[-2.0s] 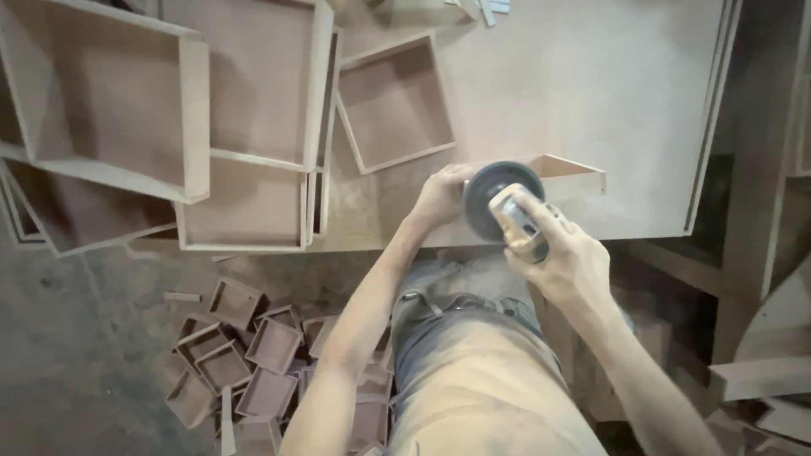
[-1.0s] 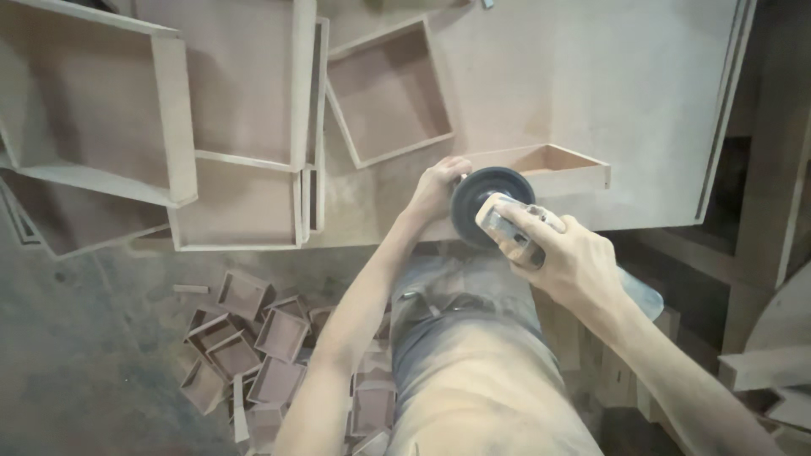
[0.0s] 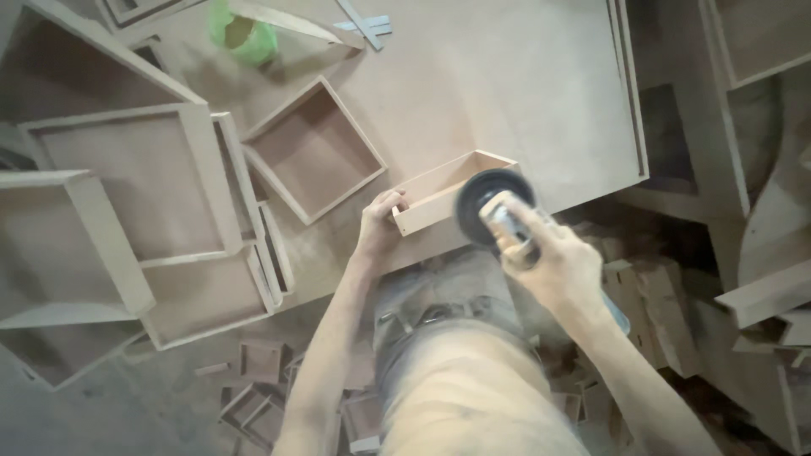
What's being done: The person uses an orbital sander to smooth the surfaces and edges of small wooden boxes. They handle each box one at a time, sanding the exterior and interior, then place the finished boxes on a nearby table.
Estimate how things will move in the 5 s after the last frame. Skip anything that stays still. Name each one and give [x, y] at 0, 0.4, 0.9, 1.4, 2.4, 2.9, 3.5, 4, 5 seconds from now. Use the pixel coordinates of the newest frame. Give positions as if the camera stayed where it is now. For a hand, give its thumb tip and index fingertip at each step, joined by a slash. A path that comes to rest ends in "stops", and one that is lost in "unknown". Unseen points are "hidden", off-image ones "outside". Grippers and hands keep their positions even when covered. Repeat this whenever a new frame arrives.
handheld sander with black disc: [509, 224] [493, 224] [494, 215] [516, 211] [578, 216] [641, 306] [523, 257] [433, 235] [628, 287]
small square wooden box: [450, 195] [439, 200] [431, 202] [438, 199] [446, 189] [456, 218] [452, 201] [467, 188] [455, 207]
left hand: [408, 216]/[403, 210] [407, 216]/[401, 210] [405, 216]/[400, 210] [403, 212]/[397, 214] [395, 208]/[399, 194] [478, 218]/[476, 195] [413, 204]/[404, 182] [407, 201]/[404, 188] [452, 225]/[446, 183]
right hand: [506, 253]/[509, 199] [489, 248]/[500, 199] [481, 244]/[498, 193] [496, 242]/[520, 185] [555, 235]/[598, 184] [605, 311]/[677, 287] [502, 281]/[535, 226] [436, 261]/[422, 209] [592, 297]/[658, 265]

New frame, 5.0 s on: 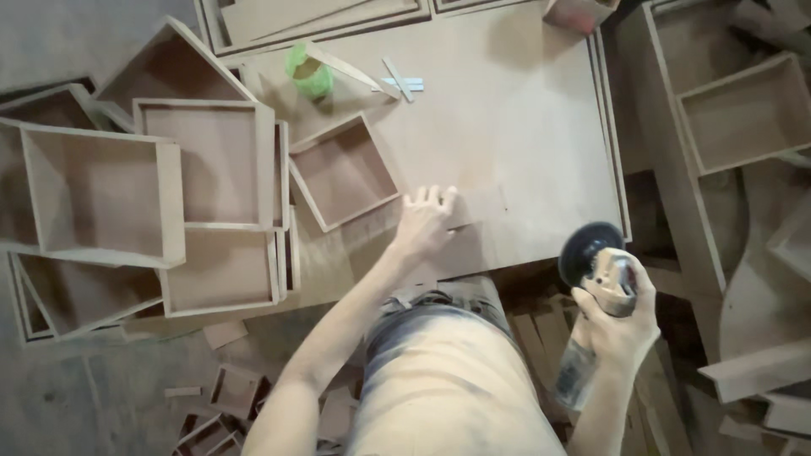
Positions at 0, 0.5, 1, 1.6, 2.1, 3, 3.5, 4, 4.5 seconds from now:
handheld sander with black disc: [606, 284] [488, 230] [446, 212] [443, 218] [427, 235] [496, 212] [490, 213] [427, 239] [612, 266]
small square wooden box: [456, 215] [450, 207] [444, 199] [454, 207] [458, 204] [441, 221] [433, 220] [441, 209] [449, 214]
left hand: [453, 232]/[450, 194] [403, 211]/[407, 204] [404, 218]/[399, 198] [405, 217]/[403, 202] [404, 219]/[403, 204] [403, 224]/[399, 215] [401, 224]/[398, 217] [399, 221]/[401, 211] [408, 237]/[400, 222]
right hand: [575, 293]/[630, 264] [476, 258]/[496, 203] [447, 235]/[441, 187] [448, 243]/[440, 192] [434, 260]/[423, 216] [484, 237]/[503, 184] [473, 239]/[493, 188] [426, 261]/[420, 225] [577, 270]/[640, 247]

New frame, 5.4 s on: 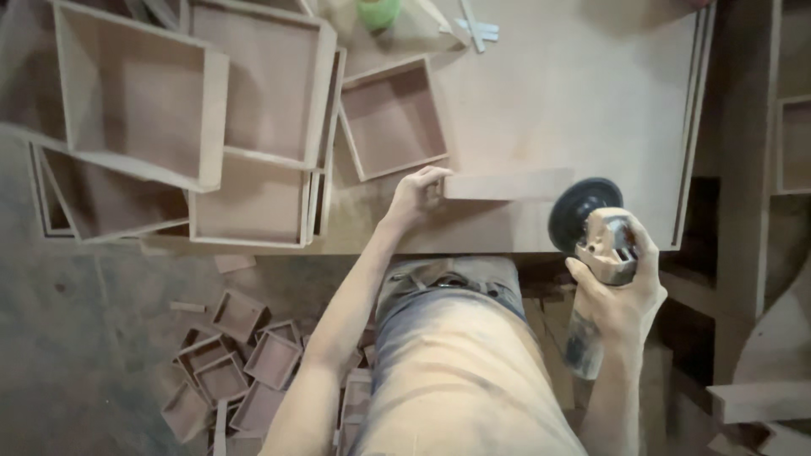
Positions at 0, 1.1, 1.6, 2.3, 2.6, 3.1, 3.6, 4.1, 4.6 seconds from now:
handheld sander with black disc: [603, 247] [626, 268] [525, 131] [566, 95] [592, 108] [587, 178] [592, 85] [593, 152] [589, 246]
small square wooden box: [504, 193] [512, 160] [505, 154] [498, 163] [500, 155] [498, 146] [492, 150] [496, 144] [507, 140]
left hand: [438, 198]/[449, 177] [486, 190]/[476, 184] [470, 189]/[459, 198] [466, 195]/[456, 199] [463, 191]/[452, 196] [466, 181]/[454, 191] [465, 183]/[451, 191] [467, 179]/[455, 190] [474, 176]/[454, 180]
right hand: [570, 261]/[631, 223] [595, 268]/[654, 248] [513, 155]/[534, 117] [551, 117]/[573, 72] [572, 132]/[603, 85] [566, 194]/[600, 161] [568, 107]/[604, 61] [571, 171]/[605, 133] [565, 256]/[604, 236]

